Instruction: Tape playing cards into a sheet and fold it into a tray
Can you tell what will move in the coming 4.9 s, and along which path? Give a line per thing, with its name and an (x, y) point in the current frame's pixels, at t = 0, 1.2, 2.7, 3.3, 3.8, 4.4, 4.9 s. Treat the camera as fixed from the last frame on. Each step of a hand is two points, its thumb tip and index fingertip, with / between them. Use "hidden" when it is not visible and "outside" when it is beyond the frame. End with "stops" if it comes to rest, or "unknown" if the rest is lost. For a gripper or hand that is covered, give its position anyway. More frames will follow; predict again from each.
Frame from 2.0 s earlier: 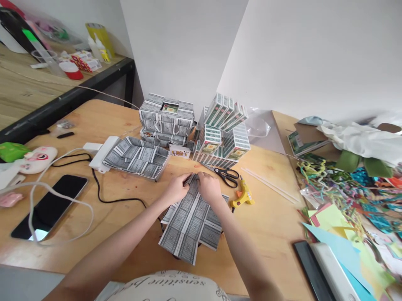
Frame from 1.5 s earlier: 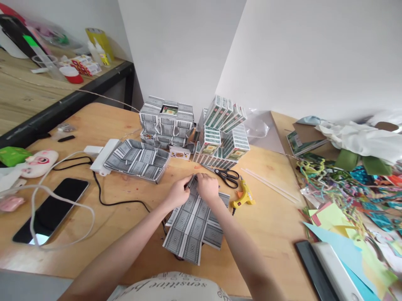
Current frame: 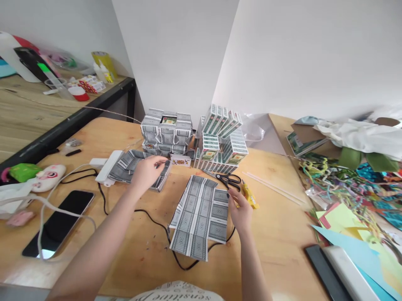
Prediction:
playing card: hidden (206, 172) (224, 175) (215, 180) (213, 180) stops
left hand: (162, 164)/(167, 161) (202, 169)/(202, 170) (197, 180)/(200, 180) (198, 180)/(201, 179) (198, 179)/(200, 180) (198, 180)/(200, 181) (199, 181)/(199, 183)
right hand: (231, 197)/(229, 192) (228, 203)/(227, 196) (232, 179)/(225, 177) (224, 184)/(216, 182) (223, 183)/(214, 181) (219, 180)/(211, 180) (221, 181)/(210, 182)

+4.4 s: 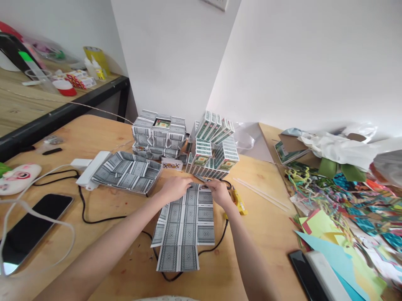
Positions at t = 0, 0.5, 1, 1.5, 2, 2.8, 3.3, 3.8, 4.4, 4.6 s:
sheet of taped grey playing cards: (184, 226) (183, 226) (184, 226) (183, 228) (183, 228) (182, 230) (182, 232) (183, 232) (192, 230) (192, 231)
playing card: (202, 186) (203, 186) (202, 186) (202, 186) (199, 187) (196, 191) (195, 190) (196, 191) (191, 188) (190, 186)
left hand: (190, 185)/(192, 187) (190, 187)/(190, 189) (189, 186)/(190, 188) (191, 186)/(190, 188) (192, 187)/(191, 188) (192, 186)/(191, 189) (193, 191)/(192, 190) (191, 197)/(193, 191) (183, 189)/(192, 181) (185, 190)/(195, 186)
right hand: (210, 186)/(202, 186) (212, 187)/(202, 188) (209, 188)/(202, 186) (209, 187)/(202, 187) (206, 189)/(204, 185) (194, 201)/(199, 187) (187, 202)/(195, 185) (198, 192)/(198, 193) (203, 196)/(208, 185) (200, 193)/(201, 188)

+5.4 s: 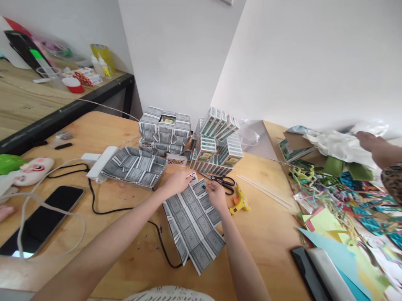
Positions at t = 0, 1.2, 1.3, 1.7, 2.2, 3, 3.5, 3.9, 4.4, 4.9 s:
sheet of taped grey playing cards: (193, 224) (192, 221) (191, 220) (189, 223) (185, 222) (184, 222) (185, 222) stops
playing card: (193, 178) (187, 176) (188, 176) (189, 176) (186, 175) (184, 176) stops
left hand: (191, 177)/(194, 178) (187, 176)/(189, 178) (187, 176)/(189, 178) (187, 176)/(189, 177) (184, 175)/(186, 178) (182, 175)/(183, 179) stops
right hand: (206, 187)/(205, 187) (203, 185)/(202, 185) (202, 185)/(202, 185) (202, 186)/(202, 185) (200, 186)/(201, 185) (199, 185)/(199, 185) (198, 185)/(199, 185) (199, 186)/(199, 185) (198, 186)/(194, 185) (197, 185)/(193, 184)

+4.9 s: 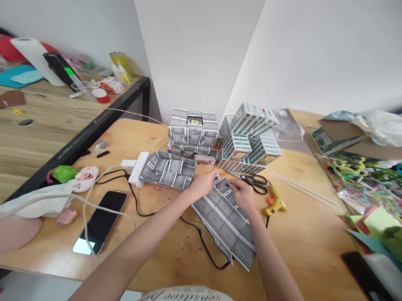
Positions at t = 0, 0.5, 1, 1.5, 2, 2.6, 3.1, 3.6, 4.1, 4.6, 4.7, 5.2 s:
left hand: (214, 178)/(216, 179) (211, 183)/(218, 182) (210, 186)/(221, 180) (213, 179)/(217, 179) (215, 175)/(219, 175) (213, 181)/(221, 178) (215, 181)/(221, 180) (217, 183)/(220, 185) (217, 184)/(218, 185) (216, 183)/(219, 184) (214, 185)/(218, 183) (210, 188)/(217, 184)

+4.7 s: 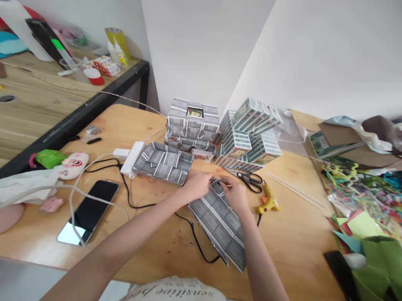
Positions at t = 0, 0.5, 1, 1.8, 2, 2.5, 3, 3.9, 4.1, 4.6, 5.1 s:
sheet of taped grey playing cards: (221, 221) (222, 221) (222, 221) (221, 224) (221, 226) (223, 221) (224, 221) (224, 220) (224, 222) (223, 220) (221, 212)
left hand: (209, 181)/(214, 179) (206, 184)/(213, 181) (206, 185)/(214, 182) (206, 187)/(212, 182) (207, 187)/(211, 179) (207, 183)/(213, 179) (209, 186)/(216, 180) (204, 187)/(215, 180) (205, 188)/(216, 181) (202, 189)/(213, 178) (197, 194)/(206, 176)
right hand: (223, 183)/(219, 179) (225, 188)/(217, 181) (224, 189)/(216, 181) (217, 186)/(213, 183) (218, 185)/(213, 183) (218, 189)/(212, 183) (218, 187)/(213, 183) (217, 183)/(212, 183) (215, 183)/(209, 184) (219, 188)/(210, 183) (220, 182)/(219, 173)

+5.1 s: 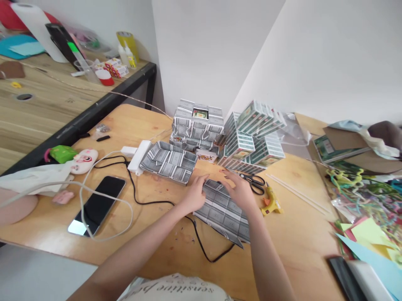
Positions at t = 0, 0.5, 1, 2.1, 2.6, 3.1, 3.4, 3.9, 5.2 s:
sheet of taped grey playing cards: (222, 211) (226, 212) (223, 209) (224, 203) (216, 202) (216, 202) stops
left hand: (200, 192)/(209, 175) (211, 184)/(215, 183) (211, 182)/(214, 183) (185, 158)/(187, 156) (207, 150)/(207, 152) (206, 151)/(208, 151) (207, 151)/(207, 153) (205, 153)/(206, 153) (209, 176)/(215, 172)
right hand: (222, 182)/(222, 173) (256, 202)/(255, 193) (240, 195)/(234, 192) (249, 198)/(248, 193) (237, 181)/(232, 180) (236, 180)/(231, 179) (237, 183)/(233, 181) (239, 183)/(234, 180) (260, 166)/(261, 164)

